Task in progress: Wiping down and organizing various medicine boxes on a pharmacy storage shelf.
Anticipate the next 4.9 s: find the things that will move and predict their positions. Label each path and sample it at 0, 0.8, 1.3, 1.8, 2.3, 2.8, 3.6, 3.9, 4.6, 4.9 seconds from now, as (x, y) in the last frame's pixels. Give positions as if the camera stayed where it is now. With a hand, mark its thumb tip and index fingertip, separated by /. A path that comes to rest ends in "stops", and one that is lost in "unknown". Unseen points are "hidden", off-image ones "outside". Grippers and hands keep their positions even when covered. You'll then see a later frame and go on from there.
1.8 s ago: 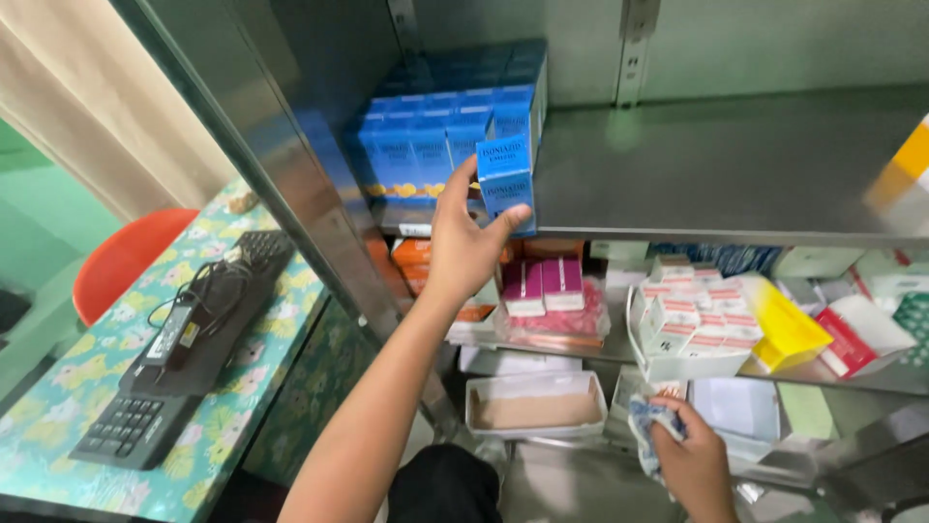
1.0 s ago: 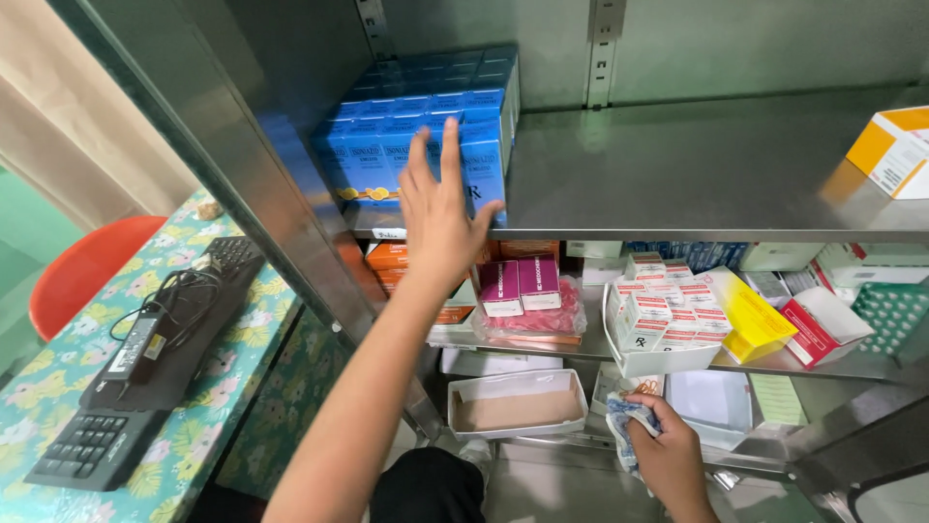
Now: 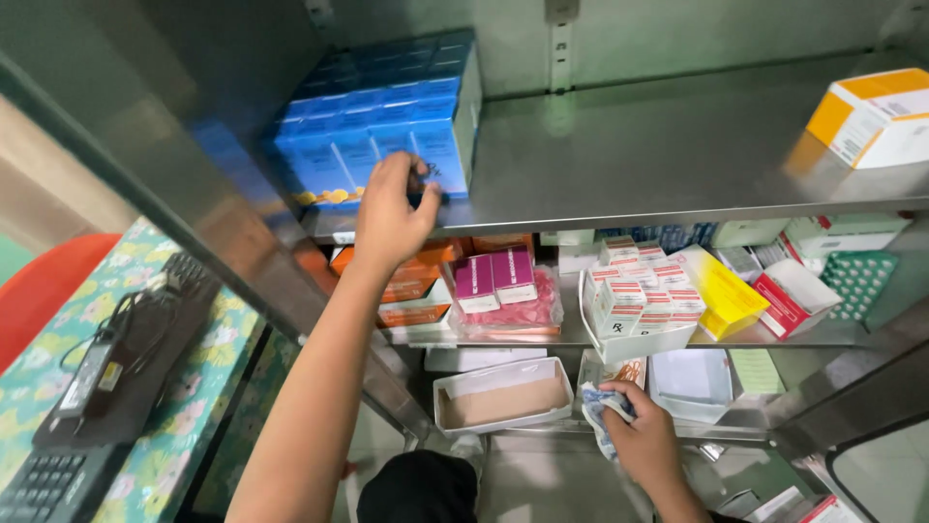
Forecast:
blue and white cloth: (604, 415) (623, 415) (723, 372) (791, 378) (777, 373) (744, 397) (719, 409) (722, 409) (623, 398) (561, 414)
long white cardboard tray with brown bottom: (502, 397) (502, 397) (502, 397) (496, 357) (485, 380) (486, 389) (495, 371) stops
white and red Isoniazid box: hidden hidden hidden hidden hidden hidden (605, 311) (606, 303) (549, 379) (558, 378)
left hand: (432, 188)/(423, 182) (366, 192)/(370, 192) (497, 328)/(502, 327) (515, 390)/(506, 374) (488, 410)/(488, 407) (477, 429)/(482, 406) (556, 371)/(557, 355) (614, 323)/(592, 269) (534, 354)/(545, 348) (546, 360)/(565, 349)
right hand: (610, 411)/(598, 391) (631, 412)/(624, 392) (745, 362)/(752, 346) (835, 380)/(830, 355) (824, 370)/(813, 349) (775, 387)/(784, 369) (739, 393)/(745, 368) (741, 394)/(746, 367) (633, 419)/(646, 386) (561, 427)/(552, 390)

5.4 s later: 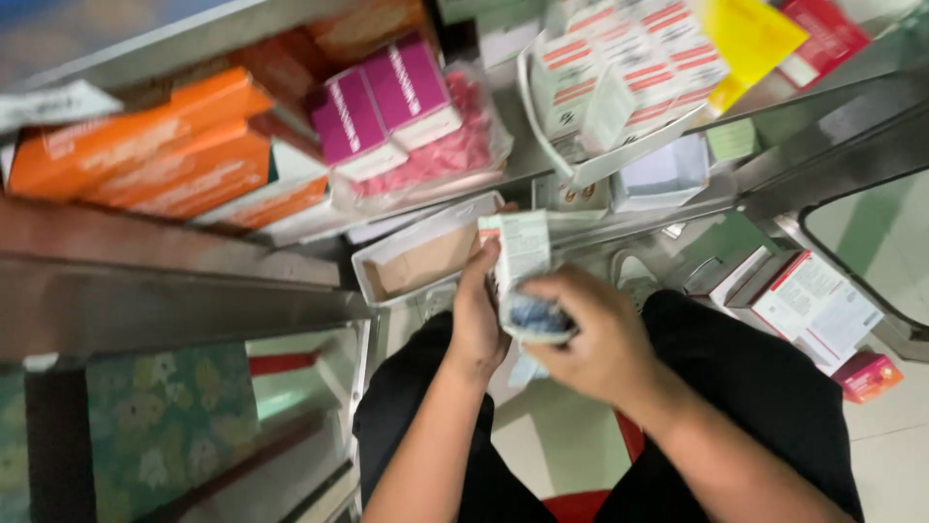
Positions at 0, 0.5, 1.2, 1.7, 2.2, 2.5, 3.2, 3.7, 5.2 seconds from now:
blue and white cloth: (537, 317) (538, 314) (563, 272) (551, 273) (544, 321) (536, 373) outside hidden hidden
white and red Isoniazid box: (517, 261) (514, 263) (541, 266) (534, 264) (531, 290) (517, 330) outside hidden hidden
left hand: (491, 239)/(508, 208) (476, 228)/(507, 211) (508, 228)/(540, 223) (515, 243)/(537, 236) (518, 274)/(534, 254) (484, 324)/(509, 313) outside unknown
right hand: (520, 328)/(521, 290) (521, 323)/(522, 285) (556, 266)/(563, 235) (541, 267)/(550, 237) (537, 328)/(546, 297) (542, 376)/(528, 335) unknown

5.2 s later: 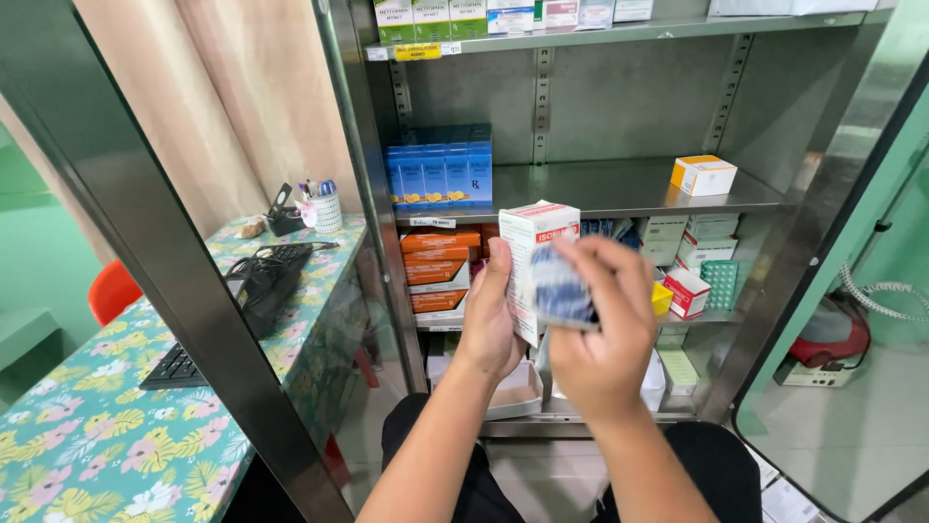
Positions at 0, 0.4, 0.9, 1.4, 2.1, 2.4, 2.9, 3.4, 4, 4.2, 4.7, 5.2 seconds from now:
blue and white cloth: (560, 288) (542, 325) (547, 331) (548, 340) (554, 337) (569, 317) (570, 318) (574, 359) (573, 352) (570, 352) (560, 319) (569, 309)
white and red Isoniazid box: (536, 266) (528, 267) (532, 272) (542, 274) (542, 275) (537, 291) (541, 295) (547, 316) (556, 341) (560, 337) (550, 315) (559, 323)
left hand: (498, 242)/(550, 231) (485, 239)/(543, 234) (492, 244)/(550, 241) (530, 283)/(560, 264) (510, 263)/(550, 259) (501, 264)/(544, 258) (505, 263)/(557, 255) (515, 288)/(549, 282) (530, 320)/(552, 317) (537, 318)/(553, 314) (548, 312)/(549, 302) (556, 319)/(558, 311)
right hand: (576, 300)/(561, 244) (546, 328)/(542, 280) (547, 329)/(543, 285) (553, 340)/(550, 298) (560, 339)/(556, 293) (572, 319)/(567, 279) (578, 314)/(570, 278) (581, 360)/(569, 323) (574, 339)/(566, 329) (567, 343)/(563, 330) (559, 314)/(555, 306) (567, 309)/(563, 294)

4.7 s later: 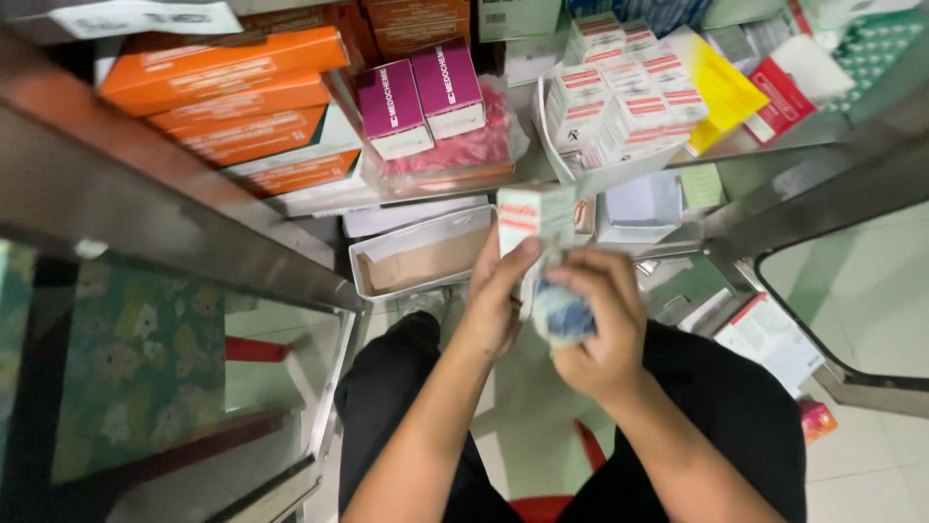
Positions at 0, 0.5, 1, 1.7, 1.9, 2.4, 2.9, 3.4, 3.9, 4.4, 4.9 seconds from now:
blue and white cloth: (560, 309) (578, 261) (604, 242) (621, 229) (619, 227) (625, 237) (604, 242) (566, 271) (524, 324) (459, 320) hidden
white and red Isoniazid box: (534, 244) (550, 247) (549, 253) (582, 265) (581, 267) (585, 272) (579, 277) (531, 272) (512, 258) (342, 283) hidden
left hand: (532, 248)/(532, 206) (545, 248)/(547, 214) (564, 248)/(556, 226) (607, 285)/(575, 217) (604, 285)/(572, 219) (604, 295)/(575, 224) (599, 302)/(569, 229) (556, 297)/(524, 232) (550, 294)/(473, 225) (361, 323)/(313, 222) unknown
right hand: (557, 297)/(549, 273) (572, 255)/(565, 227) (595, 261)/(585, 218) (651, 217)/(611, 193) (651, 217)/(605, 191) (684, 212)/(616, 186) (592, 249)/(577, 212) (586, 227)/(555, 227) (533, 274)/(504, 263) (455, 287)/(429, 206) unknown

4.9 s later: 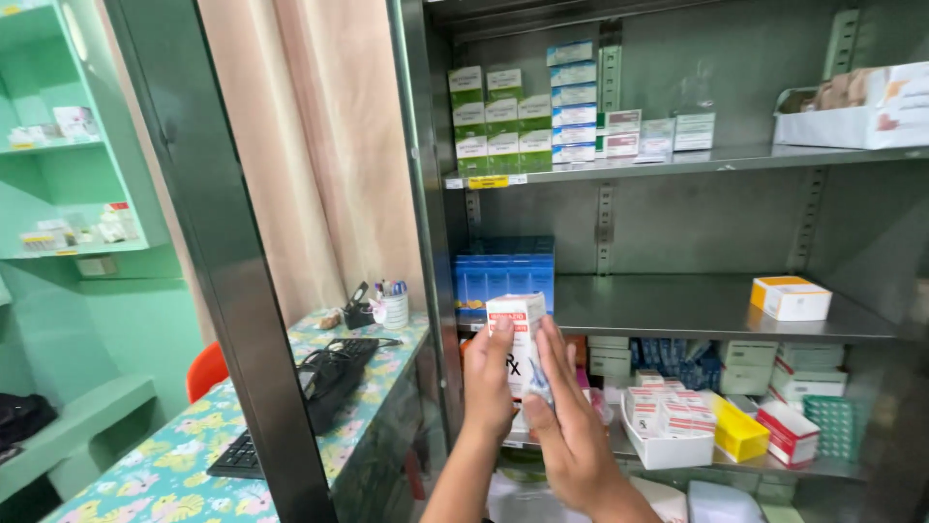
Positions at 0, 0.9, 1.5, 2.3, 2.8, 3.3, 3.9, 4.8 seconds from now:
blue and white cloth: (539, 370) (542, 363) (583, 369) (566, 394) (566, 399) (563, 393) (624, 383) (629, 474)
white and red Isoniazid box: (515, 346) (518, 329) (536, 364) (521, 358) (529, 376) (529, 389) (609, 425) (607, 455)
left hand: (507, 322)/(528, 327) (495, 322)/(527, 313) (539, 357)/(534, 316) (483, 332)/(531, 322) (487, 346)/(537, 332) (495, 358)/(535, 347) (587, 399)/(610, 407) (592, 446)/(592, 439)
right hand: (530, 398)/(539, 332) (535, 401)/(541, 322) (556, 373)/(602, 345) (541, 401)/(553, 373) (544, 404)/(553, 378) (552, 396)/(555, 377) (613, 381)/(617, 370) (605, 472)/(623, 453)

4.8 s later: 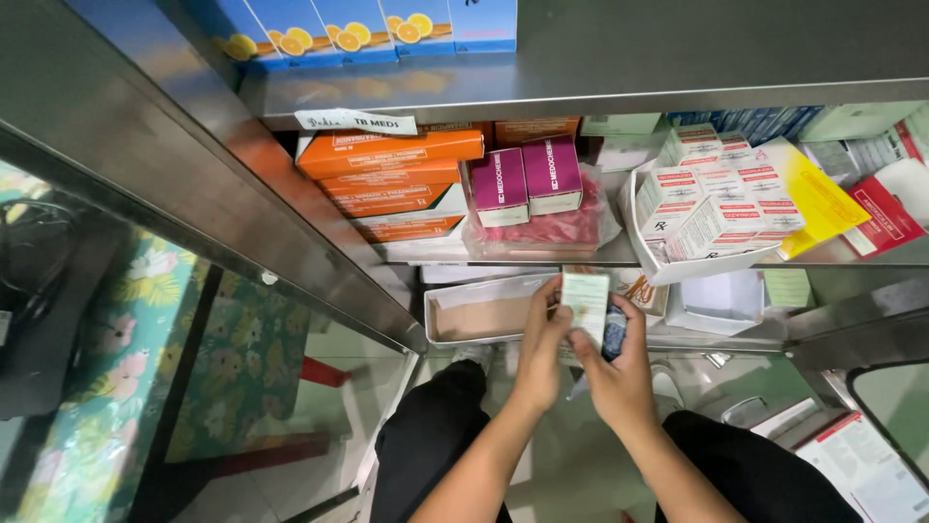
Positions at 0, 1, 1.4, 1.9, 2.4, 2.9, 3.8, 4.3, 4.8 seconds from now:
blue medicine box: (483, 20) outside (477, 16) (487, 18) (455, 12) (468, 17) (500, 27) (500, 27) hidden
blue and white cloth: (611, 334) (591, 378) (591, 382) (591, 381) (589, 387) (597, 366) (626, 356) (605, 355) (612, 361)
white and red Isoniazid box: (584, 309) (599, 314) (604, 315) (606, 315) (599, 319) (590, 313) (581, 317) (576, 302) (584, 321)
left hand: (563, 311)/(563, 280) outside (472, 7)/outside outside (453, 38)/outside (565, 269)/(557, 222) (578, 311)/(569, 282) (594, 309)/(581, 282) (583, 301)/(593, 295)
right hand: (576, 334)/(606, 297) (615, 325)/(621, 298) (619, 326)/(623, 299) (619, 327)/(625, 301) (611, 332)/(621, 311) (598, 328)/(614, 304) (608, 398)/(624, 339) (597, 395)/(613, 341) (609, 383)/(627, 335)

